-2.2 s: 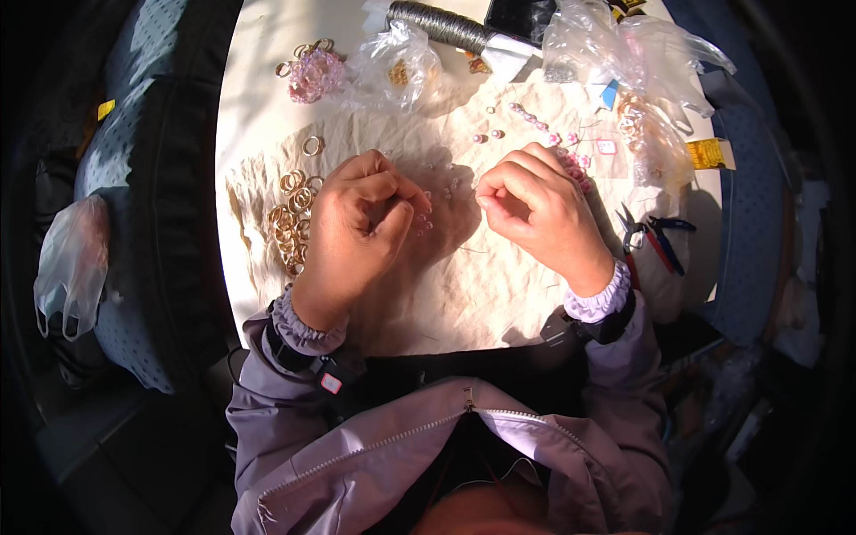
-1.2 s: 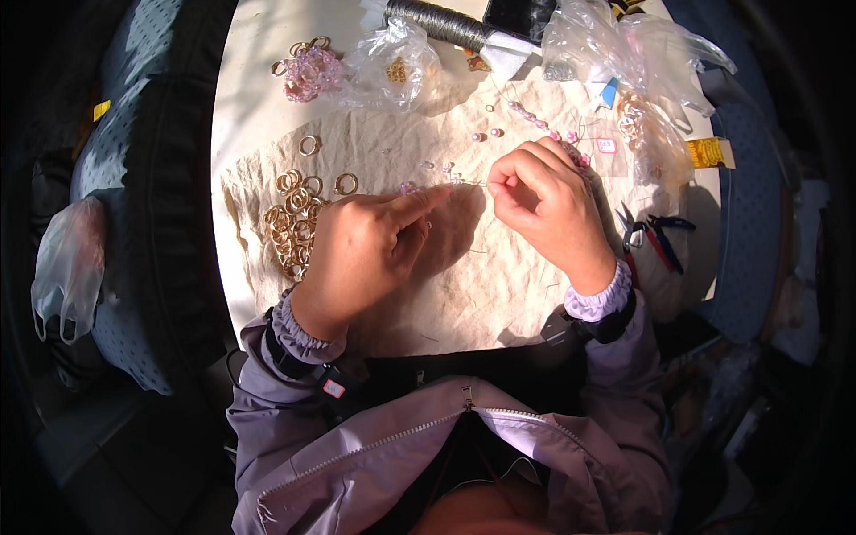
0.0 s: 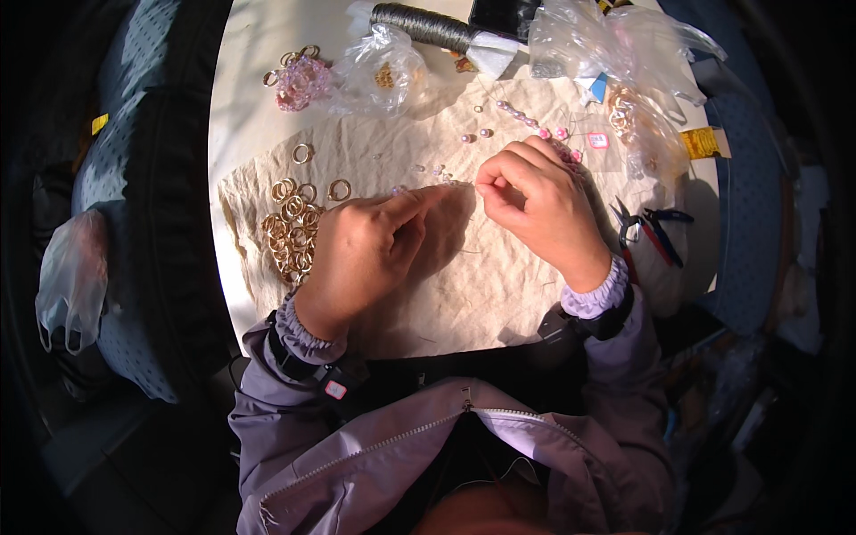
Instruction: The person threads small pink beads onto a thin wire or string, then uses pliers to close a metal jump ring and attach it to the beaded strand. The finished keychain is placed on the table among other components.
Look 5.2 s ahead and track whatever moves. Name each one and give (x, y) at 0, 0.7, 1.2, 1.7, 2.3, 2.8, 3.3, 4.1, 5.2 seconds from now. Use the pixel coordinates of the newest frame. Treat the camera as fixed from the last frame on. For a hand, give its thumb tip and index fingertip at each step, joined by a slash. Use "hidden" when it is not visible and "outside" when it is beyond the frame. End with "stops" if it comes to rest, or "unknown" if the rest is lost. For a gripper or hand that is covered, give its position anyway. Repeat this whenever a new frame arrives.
thin beading wire: (464, 183) (459, 177) (456, 186) (452, 192) (487, 144) (496, 134) (483, 123) (483, 121) hidden
left hand: (417, 220)/(438, 192) (434, 196)/(438, 175) (438, 197)/(440, 180) (431, 207)/(429, 195) (428, 212)/(439, 198) (427, 205)/(438, 194) (414, 193)/(425, 180) (420, 191)/(441, 176) (532, 97)/(530, 85)
right hand: (490, 188)/(496, 186) (483, 196)/(488, 192) (467, 193)/(479, 189) (491, 172)/(492, 166) (499, 153)/(512, 150) (506, 141)/(518, 138) (496, 134)/(511, 132) (495, 134)/(508, 128) (476, 144)/(488, 141)

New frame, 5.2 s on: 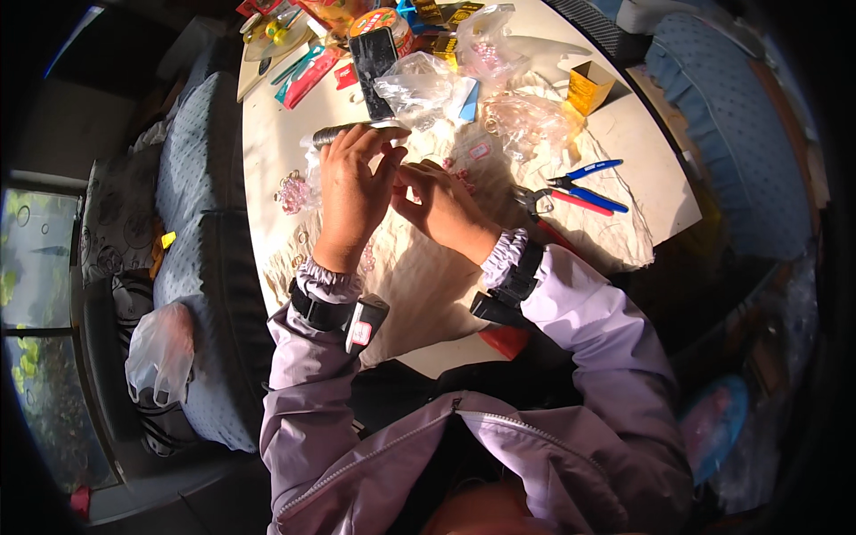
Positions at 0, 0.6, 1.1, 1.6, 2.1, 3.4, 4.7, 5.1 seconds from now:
thin beading wire: hidden (375, 201) (394, 188) (464, 151) (449, 158) hidden hidden hidden
left hand: (401, 153)/(393, 147) outside/(421, 530) outside (312, 521)/outside (295, 483)/outside (310, 511)/outside (307, 507)/outside (261, 387)/(290, 400)
right hand: (394, 197)/(400, 193) (388, 201)/(394, 194) (400, 189)/(405, 183) (480, 112)/(481, 115) (461, 124)/(458, 127) (446, 141)/(444, 139) stops

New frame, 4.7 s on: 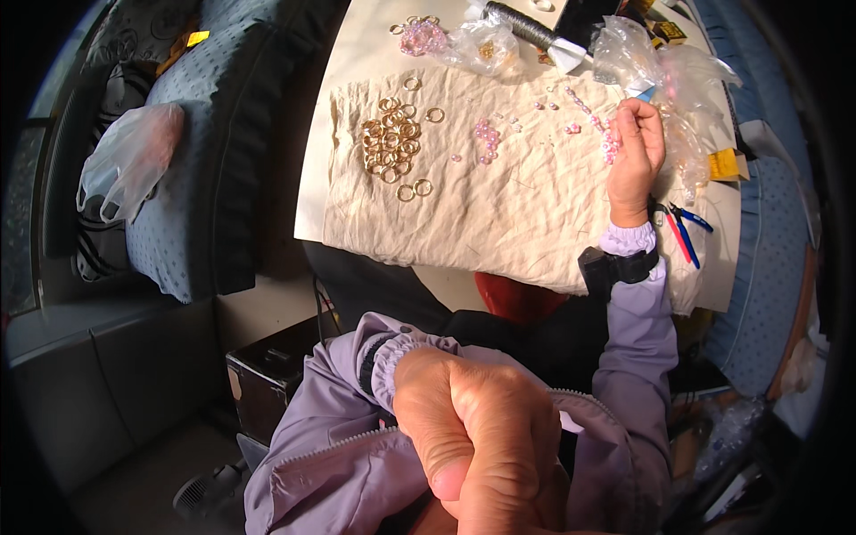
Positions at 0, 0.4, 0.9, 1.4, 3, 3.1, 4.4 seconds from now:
left hand: (417, 493)/outside (427, 261)/(463, 303) (429, 191)/(473, 211) (435, 532)/(502, 487) (442, 199)/(459, 230) (440, 194)/(458, 227) (500, 247)/(488, 244)
right hand: (621, 110)/(619, 103) (622, 109)/(618, 106) (621, 110)/(617, 105) (643, 115)/(641, 111) (630, 114)/(628, 108) (630, 113)/(627, 108) (588, 128)/(589, 123)

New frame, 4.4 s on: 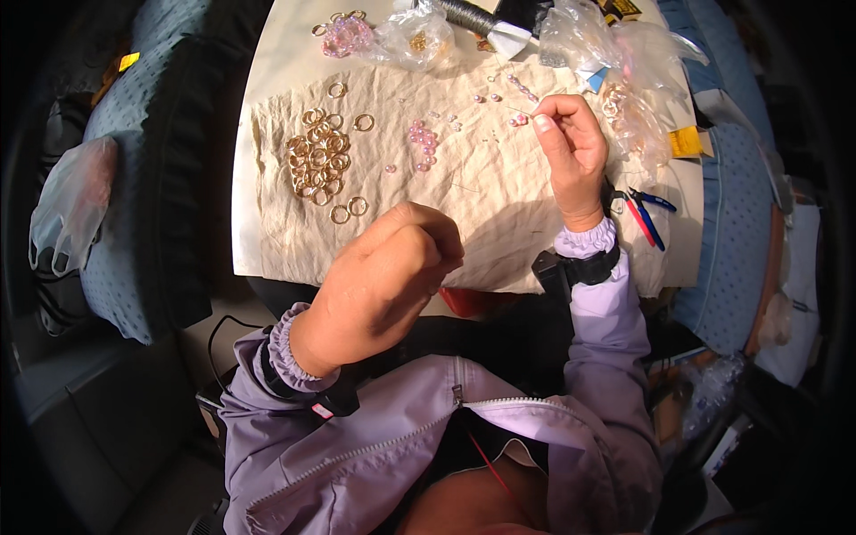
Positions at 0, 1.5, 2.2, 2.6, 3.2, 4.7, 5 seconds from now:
thin beading wire: (524, 116) (476, 164) (474, 162) (476, 150) (452, 155) (445, 150) (446, 146)
left hand: (447, 268)/(433, 271) (387, 84)/(411, 79) (369, 61)/(364, 72) (374, 60)/(358, 66) (382, 103)/(403, 95) (419, 156)/(427, 132) (424, 156)/(430, 135)
right hand: (537, 118)/(537, 113) (491, 170)/(497, 162) (489, 165)/(496, 159) (492, 151)/(499, 145) (468, 160)/(473, 150) (466, 155)/(470, 150) (463, 154)/(468, 149)

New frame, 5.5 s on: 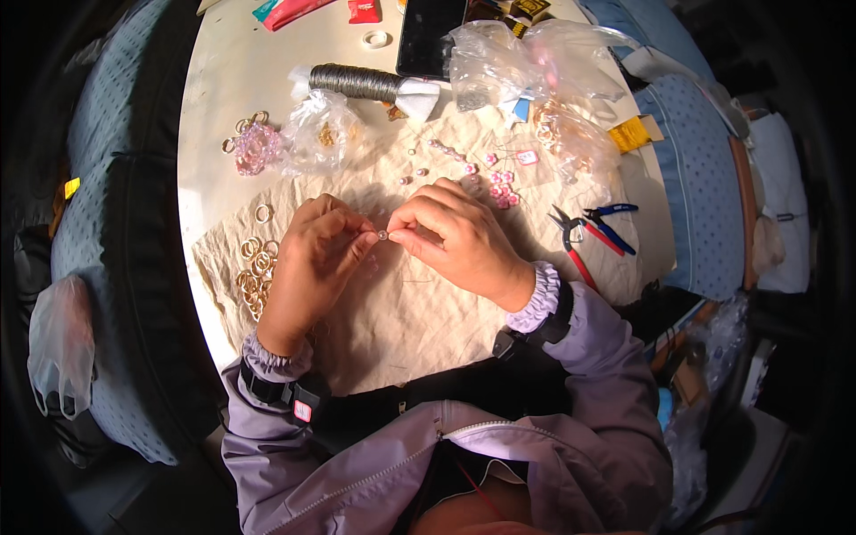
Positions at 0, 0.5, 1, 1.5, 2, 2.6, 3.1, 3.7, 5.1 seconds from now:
thin beading wire: (384, 235) (380, 240) (397, 225) (411, 218) (407, 219) (400, 217) (386, 225) (379, 223) (392, 226)
left hand: (375, 240)/(367, 233) (372, 245)/(369, 249) (370, 239)/(366, 235) (340, 217)/(346, 213) (343, 216)/(351, 213) (367, 225)/(371, 215) (374, 236)/(372, 226) (360, 236)/(355, 236) (358, 230)/(355, 222)
right hand: (396, 236)/(402, 225) (409, 241)/(397, 233) (427, 226)/(432, 222) (431, 216)/(435, 213) (427, 216)/(431, 213) (416, 215)/(419, 211) (400, 230)/(404, 219) (405, 229)/(405, 219) (409, 226)/(412, 222)

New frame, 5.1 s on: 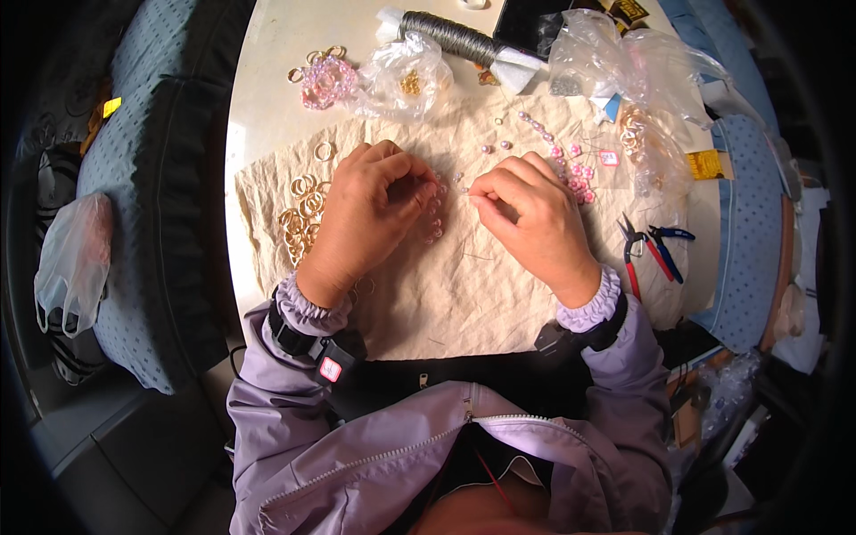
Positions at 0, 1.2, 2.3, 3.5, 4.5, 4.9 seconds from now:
thin beading wire: (461, 193) (431, 201) (473, 187) (467, 191) stops
left hand: (423, 189)/(420, 180) (420, 202)/(416, 195) (410, 172)/(415, 169) (438, 199)/(443, 190) (447, 190)/(444, 181) (452, 195)/(447, 189)
right hand: (479, 197)/(484, 194) (456, 228)/(449, 209) (495, 190)/(499, 187) (488, 196)/(494, 195) (476, 196)/(486, 192) (479, 196)/(489, 192)

